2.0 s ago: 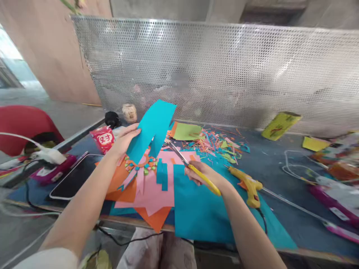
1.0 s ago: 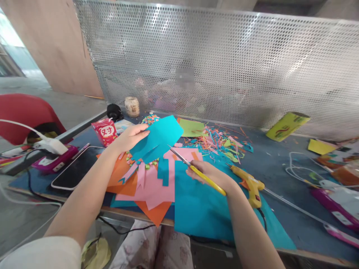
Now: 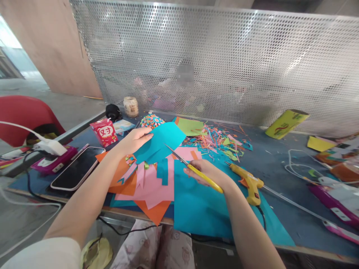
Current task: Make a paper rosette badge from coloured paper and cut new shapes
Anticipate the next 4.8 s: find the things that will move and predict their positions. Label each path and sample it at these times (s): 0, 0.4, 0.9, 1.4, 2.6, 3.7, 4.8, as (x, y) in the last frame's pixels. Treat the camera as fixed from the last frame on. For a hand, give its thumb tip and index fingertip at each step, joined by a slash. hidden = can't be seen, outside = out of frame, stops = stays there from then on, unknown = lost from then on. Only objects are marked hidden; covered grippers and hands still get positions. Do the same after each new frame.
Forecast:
scissors with yellow and red handles: (192, 167) (192, 166) (197, 156) (203, 154) (203, 154) (193, 163) (192, 163)
small teal paper sheet: (160, 142) (161, 141) (170, 134) (186, 152) (167, 131) (161, 130) (160, 130)
left hand: (154, 134)/(145, 139) (154, 134)/(146, 139) (162, 138)/(154, 143) (168, 155)/(171, 150) (163, 139)/(155, 148) (151, 126)/(146, 138) (151, 127)/(146, 138)
right hand: (180, 170)/(192, 175) (181, 168)/(192, 174) (183, 156)/(190, 158) (187, 153)/(199, 150) (190, 149)/(194, 152) (180, 164)/(188, 164) (179, 164)/(189, 166)

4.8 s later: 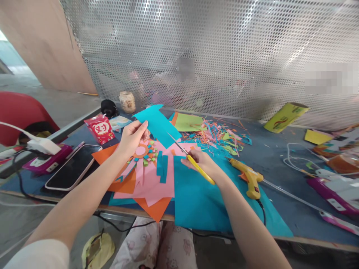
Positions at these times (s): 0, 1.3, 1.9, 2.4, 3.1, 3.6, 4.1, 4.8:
small teal paper sheet: (159, 126) (162, 129) (165, 131) (165, 128) (168, 131) (142, 104) (166, 131) (168, 136)
left hand: (149, 122)/(144, 134) (153, 127)/(149, 139) (157, 131)/(153, 142) (159, 134)/(155, 145) (163, 137)/(158, 149) (137, 116)/(138, 122) (154, 136)/(149, 142) (155, 141)/(154, 137)

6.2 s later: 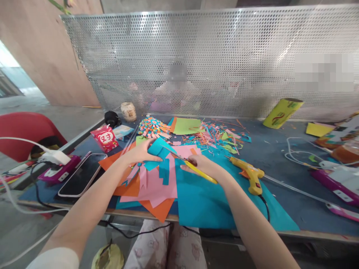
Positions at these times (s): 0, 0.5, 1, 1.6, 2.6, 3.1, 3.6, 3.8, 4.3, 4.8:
scissors with yellow and red handles: (190, 162) (189, 165) (194, 154) (197, 157) (208, 167) (205, 167) (217, 153) (199, 157) (196, 161) (195, 162)
small teal paper sheet: (160, 148) (165, 144) (170, 139) (177, 146) (176, 149) stops
teal paper strip: hidden hidden hidden (152, 141) (163, 161) (169, 167) (164, 159) (162, 154) stops
right hand: (179, 167)/(191, 169) (177, 170)/(191, 171) (184, 153)/(193, 157) (190, 157)/(199, 156) (204, 163)/(210, 166) (197, 173)/(207, 177) (207, 153)/(212, 162) (189, 158)/(197, 162) (186, 163)/(194, 165) (185, 164)/(194, 167)

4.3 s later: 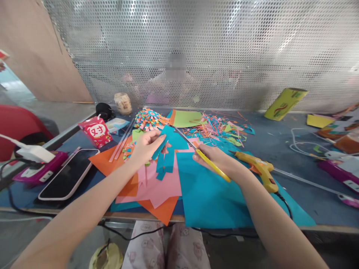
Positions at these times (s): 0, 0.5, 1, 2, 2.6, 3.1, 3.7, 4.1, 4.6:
scissors with yellow and red handles: (201, 154) (200, 155) (200, 155) (199, 154) (216, 137) (202, 147) (195, 156) stops
teal paper strip: (162, 142) (164, 145) (164, 145) (163, 146) (165, 137) (163, 132) (153, 125) (156, 126) (156, 127)
left hand: (168, 135)/(166, 140) (172, 138)/(169, 143) (172, 139)/(169, 143) (172, 140)/(168, 144) (171, 142)/(167, 139) (167, 136)/(160, 139) (155, 125)/(147, 128) (157, 127)/(149, 131) (159, 127)/(150, 131)
right hand: (190, 156)/(198, 159) (189, 158)/(199, 160) (189, 158)/(199, 161) (190, 158)/(201, 162) (211, 135)/(225, 136) (192, 147)/(200, 147) (185, 160)/(192, 163) stops

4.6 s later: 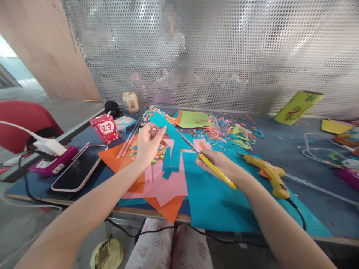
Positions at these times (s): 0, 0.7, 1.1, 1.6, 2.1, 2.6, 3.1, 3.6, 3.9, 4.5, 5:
teal paper strip: (165, 126) (165, 125) (166, 126) (167, 126) (168, 126) (169, 128) (171, 130) (174, 134) (176, 137) (180, 140) (181, 143)
left hand: (168, 126)/(159, 130) (169, 127)/(160, 131) (170, 127)/(161, 131) (171, 128)/(162, 131) (172, 130)/(164, 133) (174, 131)/(166, 134) (176, 132)/(169, 136) (182, 135)/(171, 139) (187, 139)/(173, 141) (187, 142)/(174, 146) (191, 149)/(178, 149)

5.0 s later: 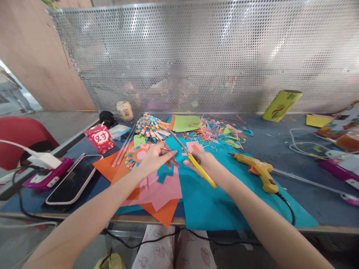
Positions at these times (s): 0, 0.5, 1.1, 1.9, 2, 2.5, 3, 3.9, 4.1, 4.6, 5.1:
scissors with yellow and red handles: (193, 158) (202, 155) (208, 156) stops
teal paper strip: (172, 147) (162, 142) (165, 159) (145, 174) (145, 174) (147, 173) (147, 172) (170, 162) (170, 163) (171, 163) (163, 159)
paper rosette badge: (141, 155) (141, 155) (141, 155) (137, 144) (138, 143) (138, 141) (139, 140) (139, 156) (142, 160) stops
left hand: (181, 152)/(170, 153) (163, 145)/(158, 148) (153, 148)/(147, 147) (137, 139)/(126, 130) (137, 139)/(127, 130) (138, 137)/(126, 127) (135, 134)/(124, 127) (137, 149)/(130, 137) (146, 151)/(145, 139) (161, 167)/(167, 160) (156, 156)/(155, 147)
right hand: (182, 161)/(191, 165) (200, 155)/(207, 156) (167, 153)/(172, 156) (145, 170)/(152, 172) (145, 170)/(151, 171) (146, 166)/(150, 167) (146, 166)/(151, 168) (171, 148)/(174, 151) (169, 154)/(171, 155) (174, 158)/(174, 157) (167, 156)/(166, 155)

